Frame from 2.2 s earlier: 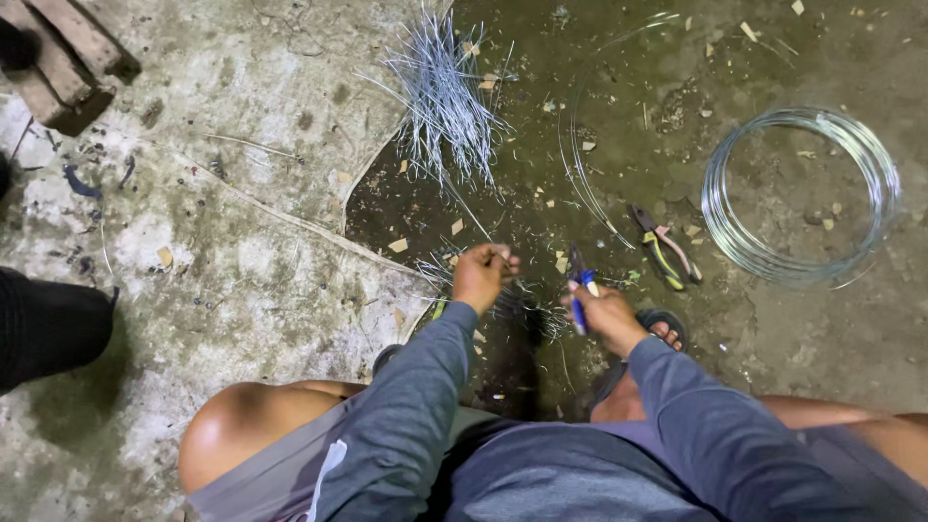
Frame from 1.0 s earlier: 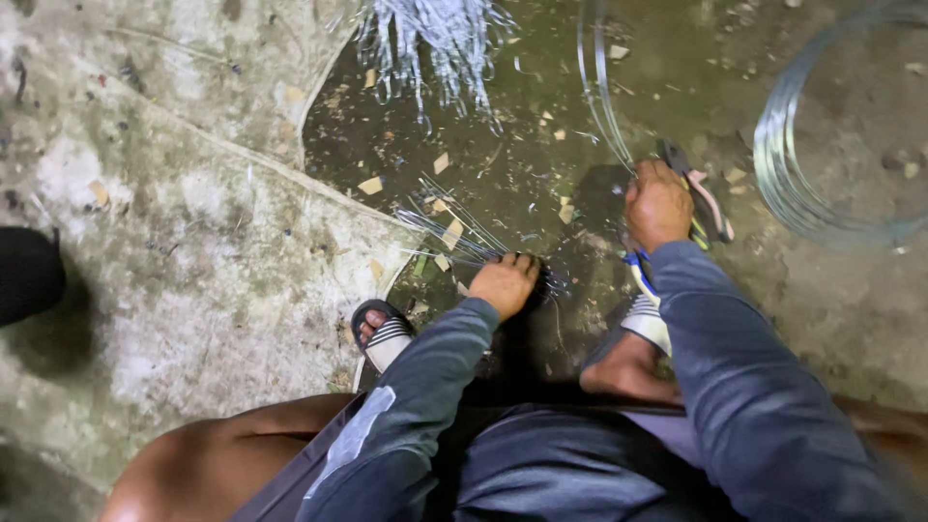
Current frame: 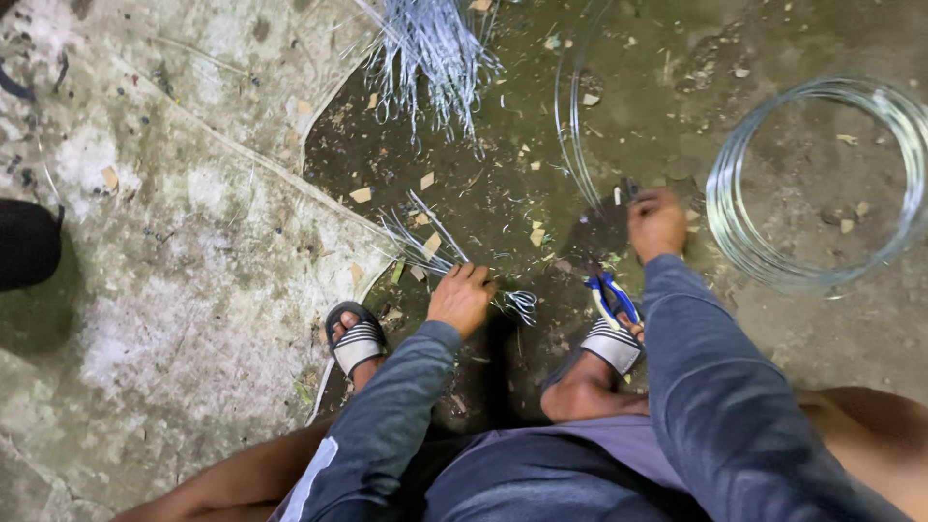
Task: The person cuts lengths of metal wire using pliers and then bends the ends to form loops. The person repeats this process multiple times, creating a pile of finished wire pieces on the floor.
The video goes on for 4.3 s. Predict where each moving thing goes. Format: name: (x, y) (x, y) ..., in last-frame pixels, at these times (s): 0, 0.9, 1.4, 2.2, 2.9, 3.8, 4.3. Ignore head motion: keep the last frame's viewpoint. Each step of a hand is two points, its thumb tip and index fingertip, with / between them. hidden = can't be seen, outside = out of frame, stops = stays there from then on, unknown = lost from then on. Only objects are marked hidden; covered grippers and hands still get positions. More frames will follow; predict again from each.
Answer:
long wire strands: (576, 130) (571, 149) (559, 164) (608, 181) outside outside (708, 476)
small bundle of looped wires: (452, 268) (465, 288) (480, 296) (516, 347) stops
left hand: (486, 294)/(493, 288) (498, 311)/(496, 286) (499, 275)/(509, 258) (460, 253)/(458, 240) (505, 374)/(527, 322) (603, 330)/(622, 326) (597, 319)/(631, 323)
right hand: (636, 197)/(639, 192) (598, 221)/(608, 215) (607, 220)/(615, 212) (675, 166)/(673, 154) (747, 280)/(735, 238) (687, 262)/(664, 244) (886, 120)/(888, 125)

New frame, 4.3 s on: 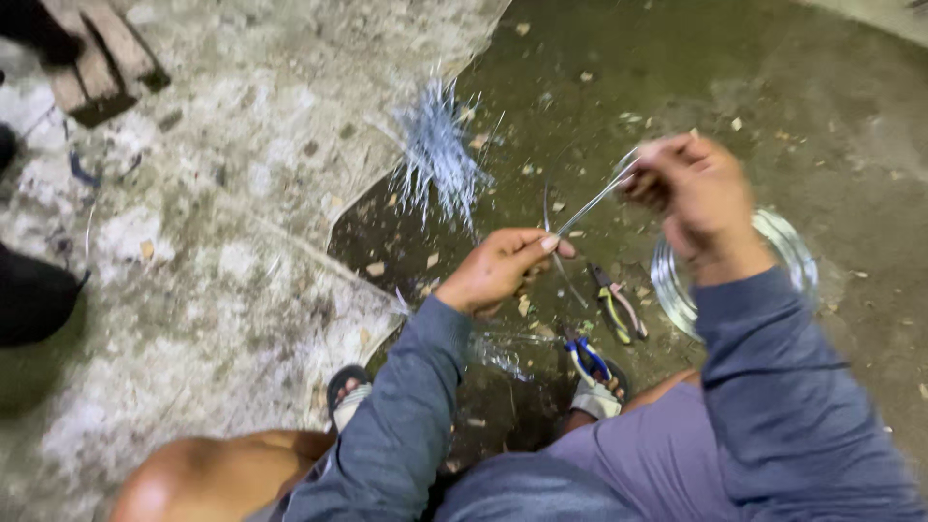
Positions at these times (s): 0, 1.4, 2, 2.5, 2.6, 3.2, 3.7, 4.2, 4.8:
long wire strands: (592, 204) (623, 217) (591, 183) (518, 157) (517, 155) (500, 172) (570, 181) (606, 208) (602, 219)
left hand: (553, 244)/(570, 256) (550, 244)/(565, 262) (542, 226)/(560, 237) (504, 190)/(527, 193) (505, 191)/(526, 194) (499, 195)/(519, 196) (522, 237)/(538, 251) (534, 260)/(540, 279) (574, 261)/(564, 259)
right hand: (649, 152)/(650, 153) (714, 166)/(707, 173) (704, 174)/(699, 183) (564, 262)/(554, 258) (525, 293)/(521, 293) (503, 294)/(506, 310) (603, 204)/(585, 189) (671, 181)/(660, 176) (621, 217)/(610, 214)

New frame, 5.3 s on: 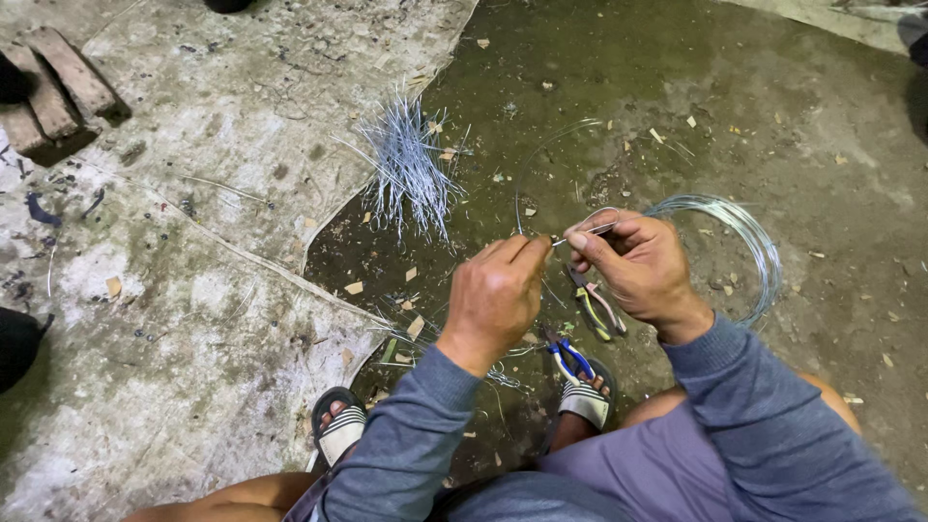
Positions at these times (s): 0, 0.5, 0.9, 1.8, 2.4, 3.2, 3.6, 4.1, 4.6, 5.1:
long wire strands: (574, 235) (585, 228) (584, 232) (596, 258) (599, 265) (574, 242) (564, 249) (578, 295) (558, 254) (583, 292)
left hand: (541, 257)/(543, 241) (557, 260)/(555, 247) (549, 260)/(549, 248) (554, 282)/(556, 265) (554, 283)/(558, 270) (541, 267)/(546, 261) (538, 267)/(539, 259) (543, 301)/(549, 293) (531, 265)/(528, 257) (562, 303)/(565, 293)
right hand: (578, 241)/(572, 242) (579, 246)/(572, 249) (606, 250)/(600, 263) (602, 276)/(584, 262) (625, 282)/(586, 269) (581, 275)/(563, 242) (567, 303)/(556, 290) (567, 284)/(547, 281) (568, 303)/(556, 286) (598, 270)/(583, 262)

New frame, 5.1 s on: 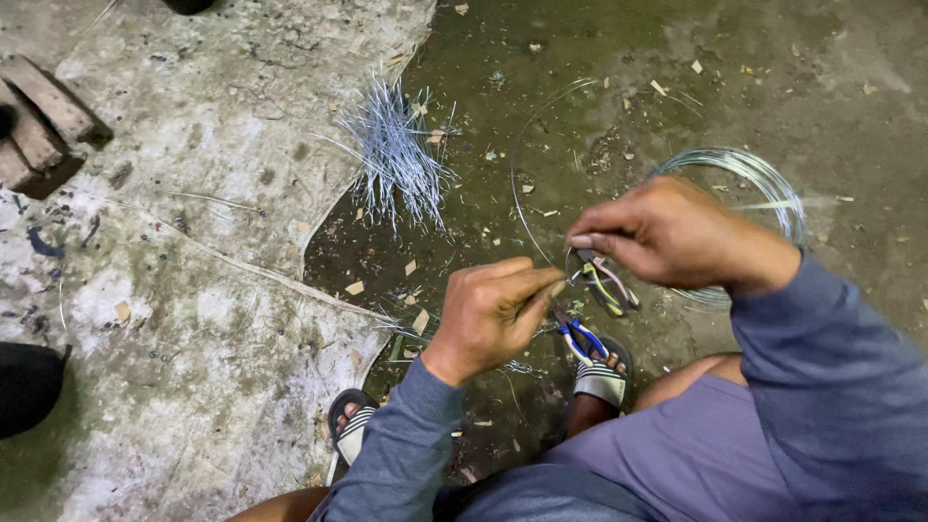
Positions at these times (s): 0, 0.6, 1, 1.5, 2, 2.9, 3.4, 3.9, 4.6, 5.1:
long wire strands: (577, 273) (565, 252) (577, 276) (566, 260) (565, 271) (553, 255) (552, 268) (556, 259) (553, 250) (531, 262)
left hand: (553, 288)/(556, 277) (534, 265)/(535, 254) (550, 292)/(555, 280) (536, 276)/(542, 263) (539, 279)/(547, 272) (527, 266)/(533, 264) (527, 284)/(535, 275) (531, 272)/(538, 271) (523, 272)/(530, 256) (514, 261)/(526, 259)
right hand: (592, 247)/(576, 239) (589, 300)/(567, 284) (573, 248)/(556, 251) (587, 302)/(567, 288) (555, 277)/(539, 284) (546, 269)/(538, 280) (578, 267)/(558, 260) (554, 272)/(542, 285) (558, 284)/(560, 280) (565, 287)/(550, 267)

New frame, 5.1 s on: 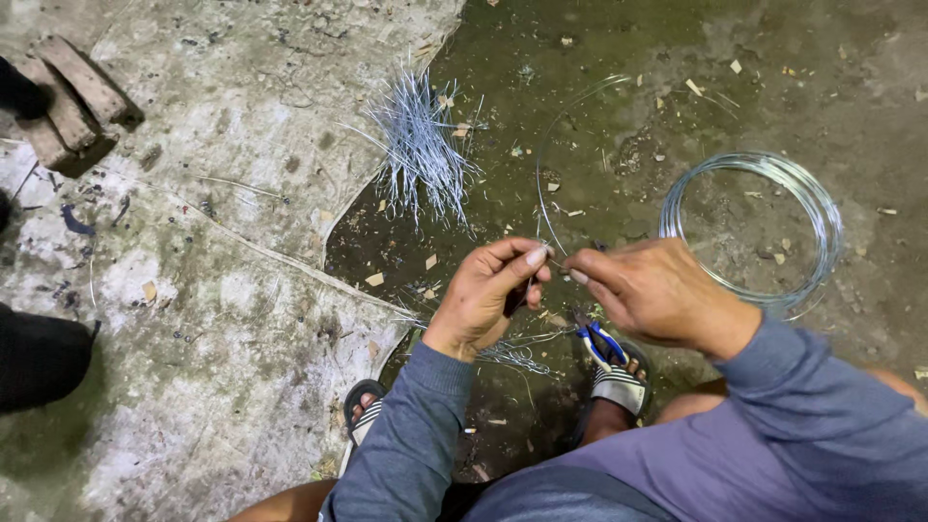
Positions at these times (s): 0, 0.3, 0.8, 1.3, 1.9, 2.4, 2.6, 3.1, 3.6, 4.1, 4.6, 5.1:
blue-and-white handled pliers: (594, 336) (594, 336) (594, 336) (594, 336) (594, 336) (594, 336) (594, 336) (594, 336) (578, 318) (577, 240) (579, 258) (581, 270)
long wire strands: (551, 258) (541, 257) (580, 251) (585, 237) (534, 220) (508, 208) (510, 190) (510, 195) (532, 174) (488, 158) (514, 156) (523, 170)
left hand: (534, 256)/(546, 255) (526, 245)/(537, 239) (567, 268)/(565, 249) (521, 266)/(535, 254) (475, 245)/(477, 242) (540, 250)/(542, 248) (547, 255)/(550, 251) (537, 250)/(539, 248) (564, 260)/(562, 253) (526, 237)/(531, 224) (541, 268)/(552, 255) (551, 283)/(560, 282)
right hand: (586, 285)/(571, 265) (569, 294)/(564, 276) (602, 233)/(596, 243) (670, 209)/(663, 221) (743, 128)/(742, 127) (564, 280)/(562, 265) (558, 263)/(558, 263) (566, 269)/(569, 269) (587, 332)/(588, 308) (578, 257)/(584, 251) (598, 281)/(590, 245) (604, 283)/(607, 255)

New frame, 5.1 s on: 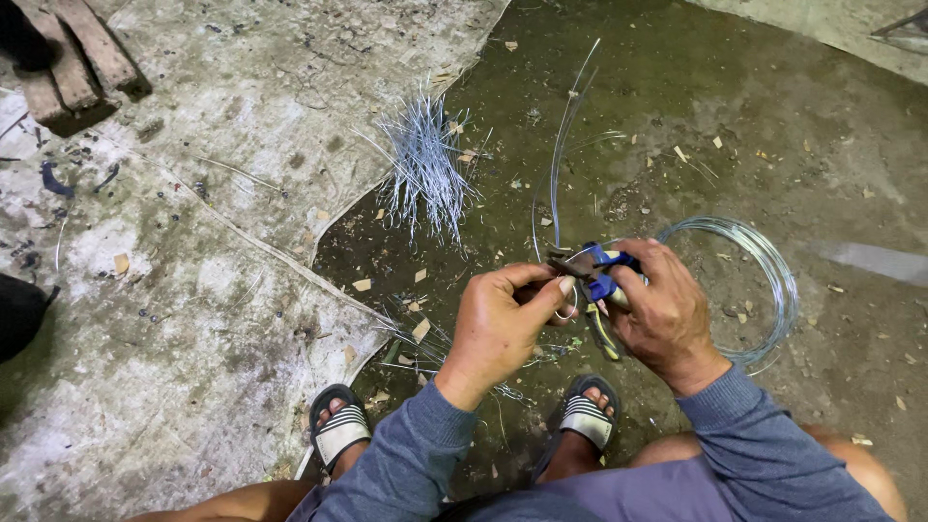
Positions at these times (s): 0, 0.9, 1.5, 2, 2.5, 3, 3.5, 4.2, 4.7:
blue-and-white handled pliers: (594, 276) (609, 274) (602, 299) (606, 302) (605, 302) (607, 301) (606, 299) (660, 272) (619, 281)
long wire strands: (555, 181) (594, 158) (625, 183) (627, 192) (622, 179) (626, 179) (625, 175) (596, 203) (567, 220)
left hand: (566, 283)/(571, 286) (560, 269)/(560, 253) (552, 267)/(549, 261) (552, 270)/(552, 262) (554, 268)/(551, 261) (555, 267)/(560, 267) (553, 264)/(561, 262) (590, 298)/(597, 289) (574, 297)/(580, 301)
right hand: (604, 298)/(613, 271) (601, 300)/(595, 286) (597, 327)/(593, 316) (600, 330)/(601, 320) (602, 331)/(605, 318) (602, 327)/(605, 313) (600, 324)/(599, 311) (616, 313)/(640, 326) (592, 323)/(620, 329)

